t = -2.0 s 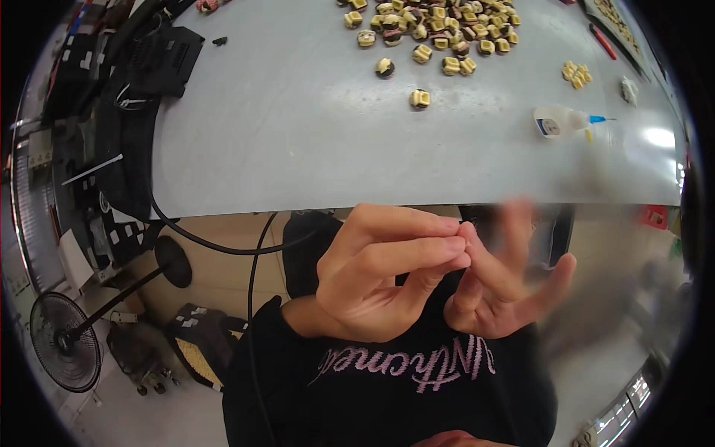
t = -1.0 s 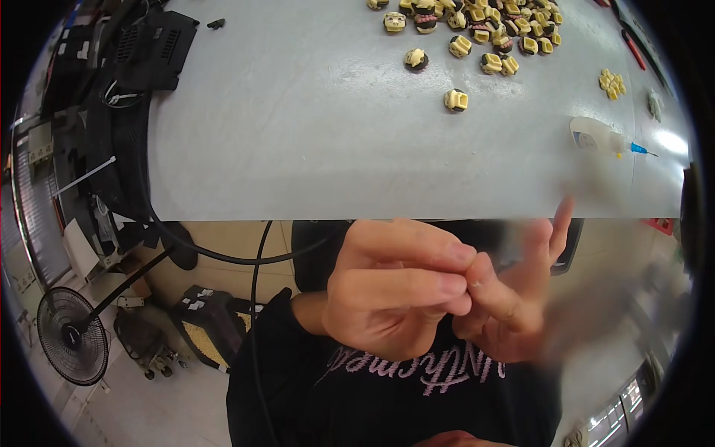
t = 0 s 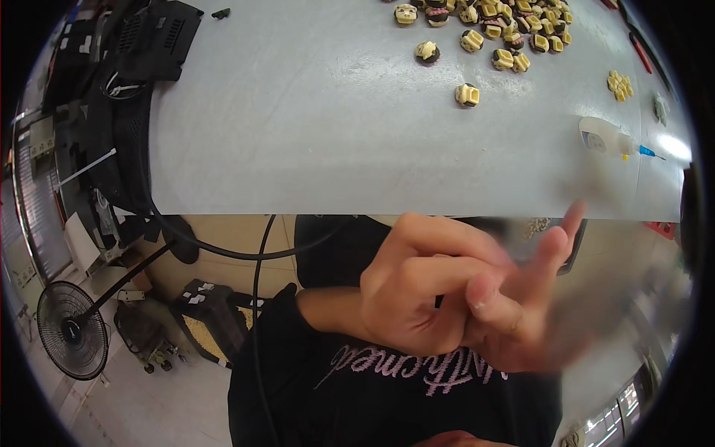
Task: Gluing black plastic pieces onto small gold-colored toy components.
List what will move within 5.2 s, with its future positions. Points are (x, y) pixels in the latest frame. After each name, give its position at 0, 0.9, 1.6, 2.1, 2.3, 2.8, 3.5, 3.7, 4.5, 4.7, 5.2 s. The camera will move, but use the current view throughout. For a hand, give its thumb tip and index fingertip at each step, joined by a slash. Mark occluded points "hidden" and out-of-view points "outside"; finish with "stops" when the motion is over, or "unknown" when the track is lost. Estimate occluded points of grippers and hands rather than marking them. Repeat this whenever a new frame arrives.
left hand: (501, 272)/(485, 261) (500, 274)/(467, 252) (440, 218)/(443, 230) (442, 195)/(420, 206) (461, 196)/(437, 212) (484, 214)/(443, 215) (495, 217)/(469, 226) (489, 215)/(465, 232) (497, 249)/(482, 251) (485, 242)/(450, 240) (488, 229)/(484, 235)
right hand: (470, 294)/(441, 257) (468, 274)/(438, 231) (517, 302)/(499, 269) (493, 274)/(467, 230) (496, 279)/(471, 235) (503, 290)/(480, 248) (473, 260)/(435, 207) (492, 276)/(462, 226) (500, 270)/(471, 213) (509, 275)/(485, 221) (503, 288)/(484, 245)

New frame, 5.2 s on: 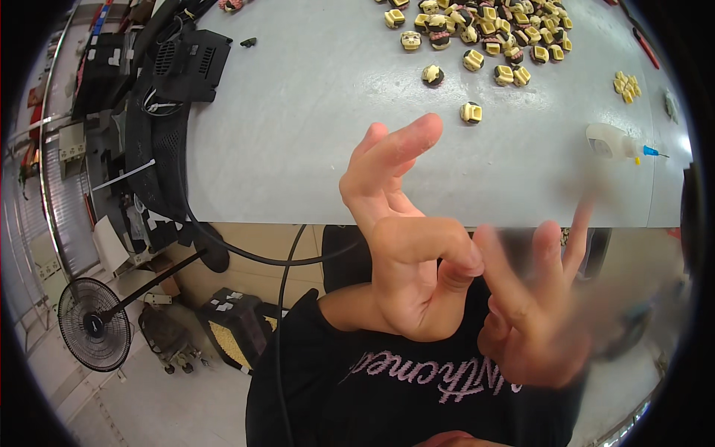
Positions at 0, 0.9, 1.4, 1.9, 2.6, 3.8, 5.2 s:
left hand: (482, 237)/(475, 242) (511, 303)/(488, 287) (517, 304)/(483, 274) (514, 304)/(484, 295) (506, 289)/(475, 279) (488, 225)/(489, 207) (478, 137)/(461, 151)
right hand: (510, 297)/(487, 253) (532, 282)/(503, 243) (532, 278)/(502, 242) (515, 281)/(503, 250) (524, 283)/(497, 252) (549, 270)/(576, 236) (517, 205)/(554, 132)

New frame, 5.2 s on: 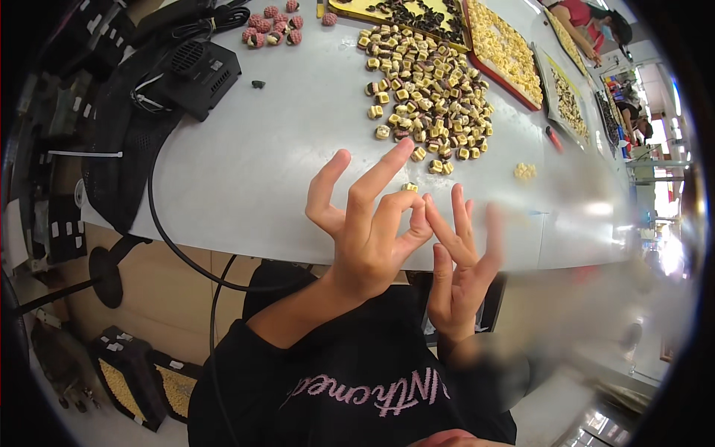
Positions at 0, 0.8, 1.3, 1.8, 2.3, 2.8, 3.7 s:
left hand: (419, 200)/(409, 208) (422, 216)/(412, 218) (431, 245)/(419, 235) (428, 228)/(417, 232) (415, 223)/(412, 234) (416, 227)/(414, 240) (434, 273)/(432, 270)
right hand: (441, 244)/(471, 198) (445, 246)/(470, 198) (482, 274)/(518, 217) (468, 279)/(459, 227) (447, 276)/(446, 229) (438, 289)/(492, 223) (446, 293)/(526, 258)

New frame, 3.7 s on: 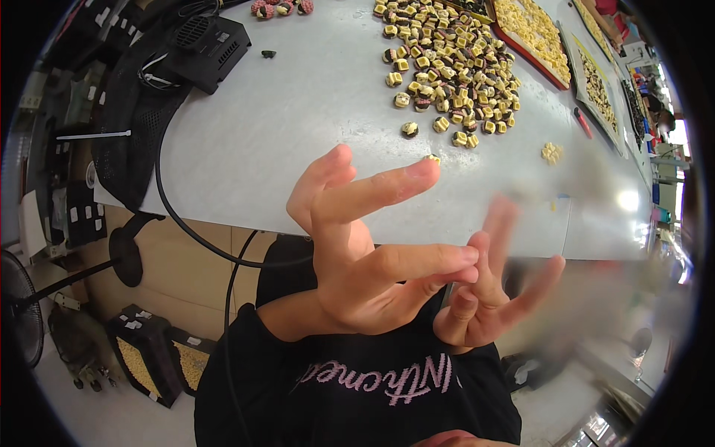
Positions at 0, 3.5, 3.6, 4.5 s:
right hand: (465, 281)/(553, 247) (584, 247)/(615, 203) (534, 218)/(574, 182) (543, 148)/(547, 132)

